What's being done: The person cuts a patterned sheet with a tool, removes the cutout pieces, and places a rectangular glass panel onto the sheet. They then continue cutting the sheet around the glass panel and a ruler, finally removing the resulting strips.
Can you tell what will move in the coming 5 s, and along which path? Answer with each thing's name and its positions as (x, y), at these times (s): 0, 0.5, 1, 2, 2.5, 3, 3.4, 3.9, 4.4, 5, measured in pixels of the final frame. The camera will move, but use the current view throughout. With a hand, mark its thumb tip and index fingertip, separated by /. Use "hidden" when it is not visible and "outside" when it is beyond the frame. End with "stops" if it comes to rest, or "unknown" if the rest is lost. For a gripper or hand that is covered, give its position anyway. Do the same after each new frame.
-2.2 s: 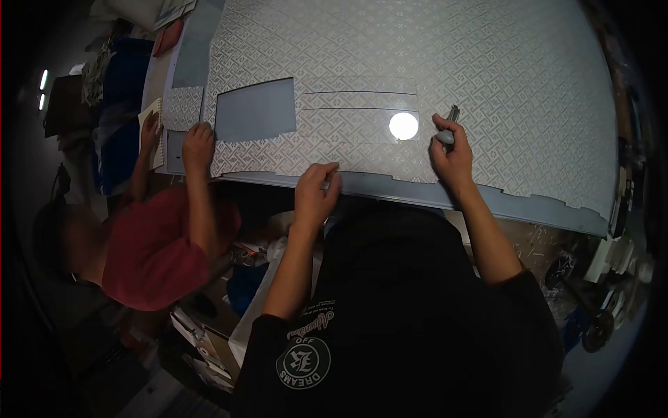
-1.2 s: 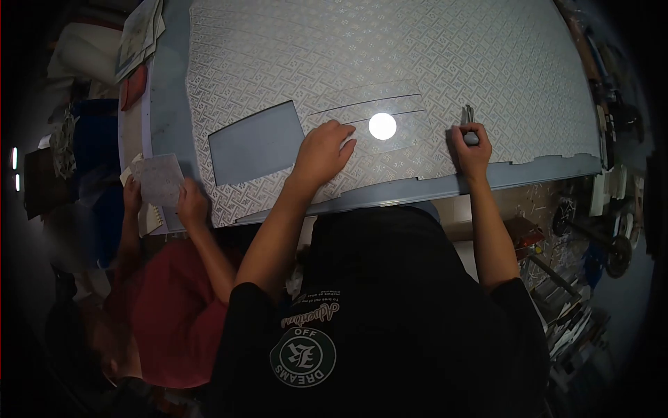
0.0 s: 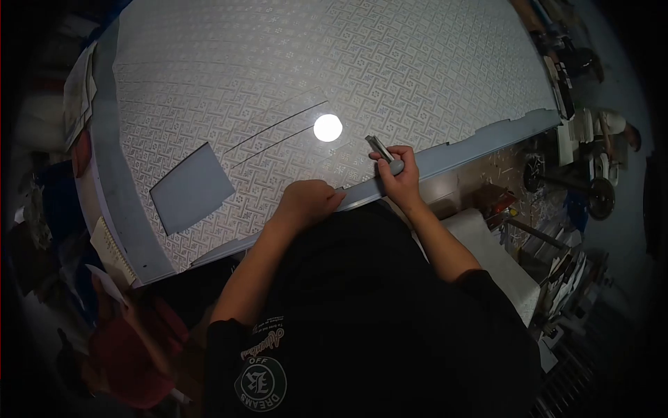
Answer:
grey utility knife: (384, 155) (384, 155) (385, 153) (385, 151) (385, 152) (384, 150) (385, 150) (381, 150) (348, 162) (342, 163)
left hand: (345, 197)/(325, 205) (341, 194)/(322, 200) (334, 189)/(316, 195) (330, 187)/(315, 190) (325, 182)/(309, 185) (321, 177)/(312, 176) (276, 136)/(285, 127) (275, 132)/(288, 118) (317, 152)/(305, 108) (318, 153)/(305, 103)
right hand: (379, 161)/(388, 151) (378, 161)/(386, 153) (381, 160)/(386, 150) (382, 158)/(388, 148) (381, 158)/(388, 148) (380, 157)/(386, 146) (380, 156)/(387, 146) (377, 155)/(384, 146) (345, 167)/(350, 159) (341, 167)/(346, 158)

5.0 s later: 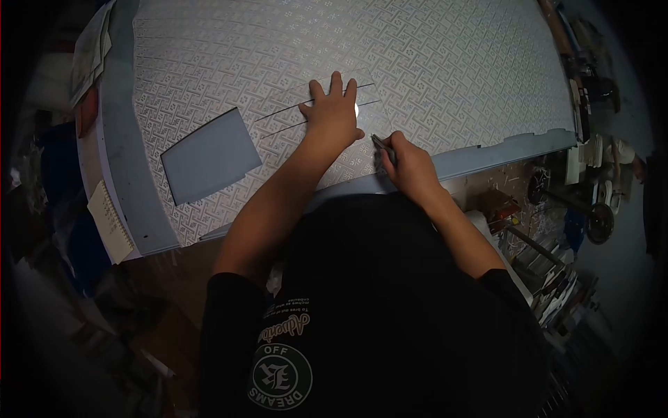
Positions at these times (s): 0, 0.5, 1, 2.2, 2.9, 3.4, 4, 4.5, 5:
grey utility knife: (384, 149) (385, 152) (382, 156) (406, 134) (380, 78) (387, 70) (299, 79) (262, 96) (258, 93)
left hand: (357, 135)/(351, 82) (357, 134)/(352, 82) (357, 134)/(352, 82) (374, 127)/(353, 76) (372, 126)/(353, 76) (372, 126)/(337, 83) (370, 127)/(333, 86) (369, 129)/(336, 88) (359, 130)/(311, 100)
right hand: (382, 153)/(388, 145) (381, 157)/(388, 150) (378, 157)/(383, 151) (404, 137)/(410, 130) (378, 80)/(383, 73) (385, 74)/(388, 67) (303, 84)/(299, 75) (266, 102)/(262, 93) (264, 95)/(259, 85)

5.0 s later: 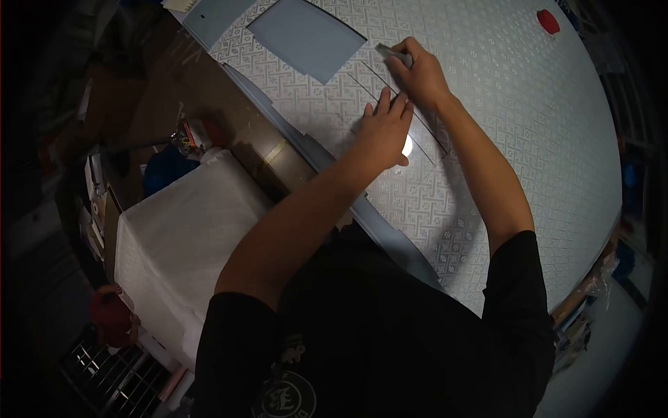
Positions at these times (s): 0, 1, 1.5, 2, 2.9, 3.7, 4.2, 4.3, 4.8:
grey utility knife: (394, 54) (426, 200) (421, 194) (416, 189) (395, 177) (383, 168) stops
left hand: (401, 161)/(408, 105) (400, 157)/(410, 102) (400, 156)/(409, 102) (395, 149)/(410, 99) (388, 142)/(391, 80) (367, 118)/(381, 70) stops
right hand: (394, 60)/(401, 52) (428, 207)/(433, 198) (417, 195)/(424, 193) (411, 193)/(418, 188) (393, 180)/(398, 174) (385, 172)/(386, 162) stops

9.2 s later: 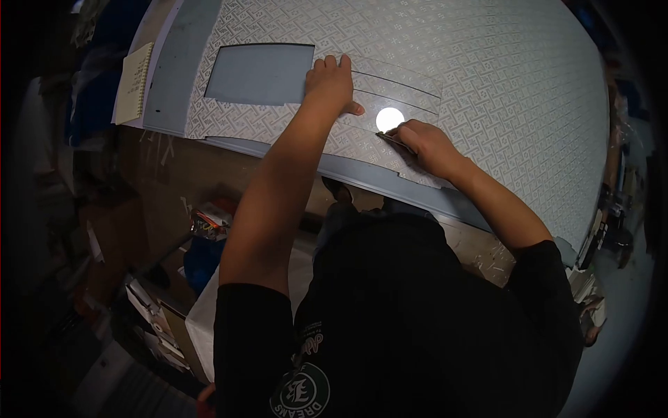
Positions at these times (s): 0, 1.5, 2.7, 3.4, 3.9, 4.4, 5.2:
grey utility knife: (397, 143) (342, 127) (325, 133) (336, 134) (333, 115) (321, 114) (305, 125)
left hand: (359, 111)/(341, 63) (342, 107)/(344, 59) (328, 106)/(365, 64) (326, 105)/(362, 65) (327, 103)/(361, 66) (324, 96)/(363, 65) (329, 104)/(363, 74)
right hand: (400, 146)/(397, 138) (345, 131)/(341, 120) (320, 137)/(329, 134) (335, 137)/(339, 130) (345, 119)/(343, 115) (325, 117)/(326, 109) (301, 125)/(310, 123)

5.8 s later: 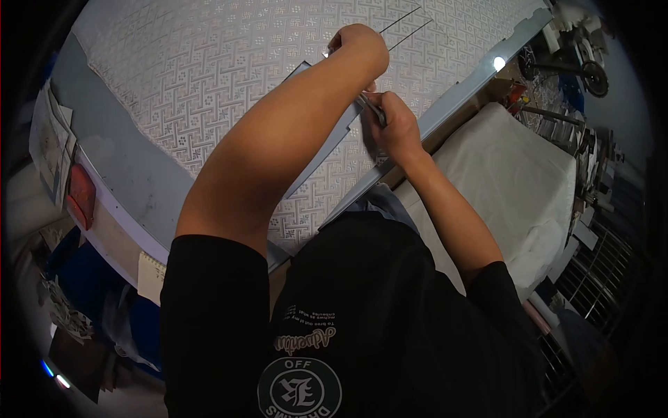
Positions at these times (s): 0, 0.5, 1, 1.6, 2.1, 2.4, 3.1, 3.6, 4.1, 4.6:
grey utility knife: (374, 109) (344, 73) (392, 123) (494, 57) (491, 21) stops
clear rectangular glass panel with two black lines: (394, 45) (390, 48) (384, 50) (384, 50) (384, 50) (384, 50) (384, 50) (385, 41) (406, 22) (436, 18)
left hand: (361, 83)/(358, 50) (342, 52)/(354, 46) (323, 46)/(323, 34) (267, 149)/(253, 138) (302, 134)/(275, 128) (303, 133)/(276, 127) (324, 114)/(289, 110) (393, 88)/(357, 49) (406, 65)/(380, 25) (363, 57)/(343, 38)
right hand: (369, 112)/(374, 104) (342, 77)/(348, 71) (385, 124)/(389, 118) (481, 57)/(484, 52) (478, 26)/(482, 10) (479, 26)/(481, 11) (480, 25)/(482, 10) (481, 24)/(482, 10) (480, 25)/(482, 11) (476, 30)/(477, 13)

